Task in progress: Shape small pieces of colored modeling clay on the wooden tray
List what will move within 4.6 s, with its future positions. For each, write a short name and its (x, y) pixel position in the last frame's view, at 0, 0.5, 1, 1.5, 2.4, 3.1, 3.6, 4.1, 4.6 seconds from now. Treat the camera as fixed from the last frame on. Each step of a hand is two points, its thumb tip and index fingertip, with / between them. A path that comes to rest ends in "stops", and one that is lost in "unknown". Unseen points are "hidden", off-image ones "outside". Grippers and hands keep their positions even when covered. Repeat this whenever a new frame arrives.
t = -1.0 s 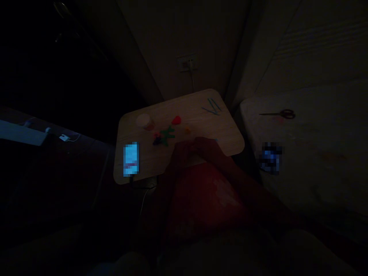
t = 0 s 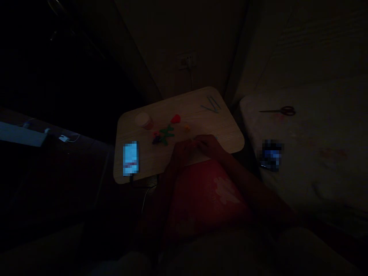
small orange clay piece: (192, 144) (184, 140) hidden hidden (193, 142) (193, 142) (194, 143) (198, 142) (193, 146)
left hand: (195, 142)/(193, 152) (182, 135)/(184, 145) (185, 142)/(188, 143) (186, 147)/(190, 144) (195, 145)/(192, 145) (194, 143)/(191, 142) (194, 144)/(193, 143) (197, 146)/(199, 142) (197, 146)/(194, 147)
right hand: (194, 142)/(196, 149) (209, 127)/(206, 135) (202, 132)/(195, 134) (197, 138)/(195, 135) (194, 142)/(192, 142) (193, 146)/(193, 145) (193, 144)/(196, 142) (194, 145)/(204, 138) (195, 142)/(200, 138)

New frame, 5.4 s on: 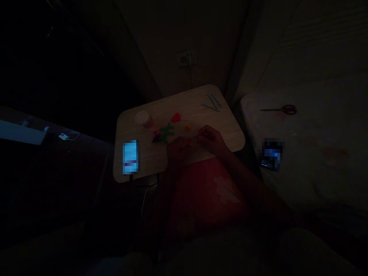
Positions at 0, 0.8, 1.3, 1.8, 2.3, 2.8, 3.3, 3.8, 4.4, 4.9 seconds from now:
left hand: (192, 142)/(193, 143) (191, 140)/(194, 139) (192, 141)/(192, 141) (188, 138)/(191, 135) (191, 142)/(192, 145) (193, 142)/(193, 143) (189, 139)/(193, 140) (193, 141)/(194, 143) (192, 140)/(193, 144) (197, 144)/(192, 148)

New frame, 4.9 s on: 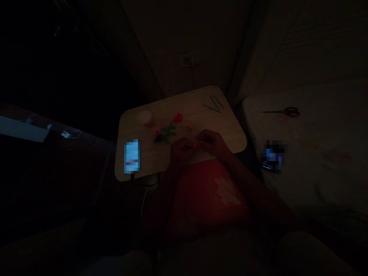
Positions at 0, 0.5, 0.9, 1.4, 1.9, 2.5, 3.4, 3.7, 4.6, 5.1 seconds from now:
small orange clay piece: (194, 144) (194, 142) (196, 140) (193, 141) (193, 143) (194, 144) (187, 140) (190, 145) (193, 144) (194, 145)
left hand: (199, 144)/(193, 148) (198, 143)/(198, 142) (196, 142)/(198, 140) (197, 141)/(195, 136) (195, 141)/(194, 144) (197, 146)/(199, 145) (189, 138)/(191, 138) (195, 144)/(189, 146) (193, 144)/(191, 148) (196, 145)/(193, 141)
right hand: (196, 144)/(199, 142) (197, 141)/(200, 141) (198, 140)/(199, 139) (194, 139)/(195, 142) (192, 147)/(195, 146) (194, 146)/(192, 147) (200, 137)/(200, 141) (199, 138)/(199, 141) (190, 147)/(191, 144) (192, 145)/(194, 145)

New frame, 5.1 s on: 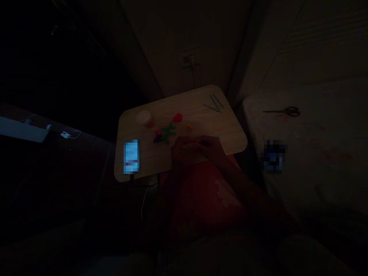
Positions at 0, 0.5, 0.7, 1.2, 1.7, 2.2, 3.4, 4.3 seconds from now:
small orange clay piece: (194, 145) (194, 146) (195, 145) (197, 143) (181, 146) (176, 146) (173, 147) hidden
left hand: (196, 145)/(193, 141) (199, 146)/(201, 143) (195, 143)/(199, 145) (197, 147)/(196, 138) (183, 150)/(179, 141) (177, 146)/(175, 146) (201, 144)/(200, 135) (196, 143)/(200, 139)
right hand: (192, 145)/(194, 145) (194, 144)/(192, 150) (197, 143)/(191, 151) (194, 143)/(192, 147) (199, 137)/(195, 138) (197, 138)/(193, 136) (197, 138)/(197, 146) (197, 140)/(198, 151)

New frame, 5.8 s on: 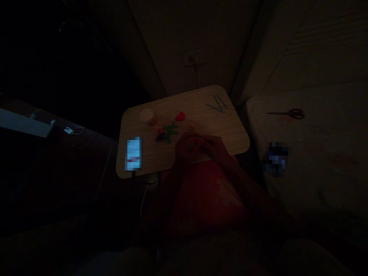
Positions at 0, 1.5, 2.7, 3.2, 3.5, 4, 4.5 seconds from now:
left hand: (202, 144)/(201, 141) (200, 140)/(200, 139) (199, 140)/(199, 143) (195, 139)/(198, 137) (197, 143)/(198, 140) (193, 138)/(192, 134) (193, 125)/(193, 124)
right hand: (198, 141)/(198, 146) (200, 139)/(197, 143) (203, 136)/(205, 140) (204, 135)/(204, 134) (204, 136)/(205, 137) (212, 129)/(212, 141) (209, 131)/(207, 136)

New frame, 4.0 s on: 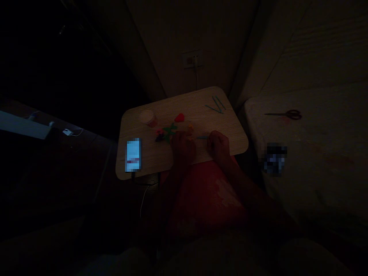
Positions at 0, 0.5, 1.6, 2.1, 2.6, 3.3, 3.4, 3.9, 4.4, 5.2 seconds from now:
larger yellow-orange clay piece: (190, 129) (190, 127) (196, 134) (198, 135) (200, 136) (200, 136) (199, 135) (199, 135) (205, 129) hidden
left hand: (193, 139)/(191, 135) (192, 127)/(192, 125) (198, 135)/(197, 132) (199, 136)/(199, 132) (201, 137)/(198, 136) (201, 137)/(197, 135) (200, 137)/(194, 131) (200, 137)/(194, 133) (194, 139)/(190, 136) (191, 137)/(194, 138)
right hand: (211, 130)/(212, 142) (208, 132)/(206, 137) (205, 136)/(206, 135) (206, 134)/(206, 133) (204, 136)/(205, 136) (206, 135)/(206, 136) (210, 133)/(208, 137) (200, 140)/(202, 135) (205, 133)/(204, 127) (197, 139)/(194, 136)

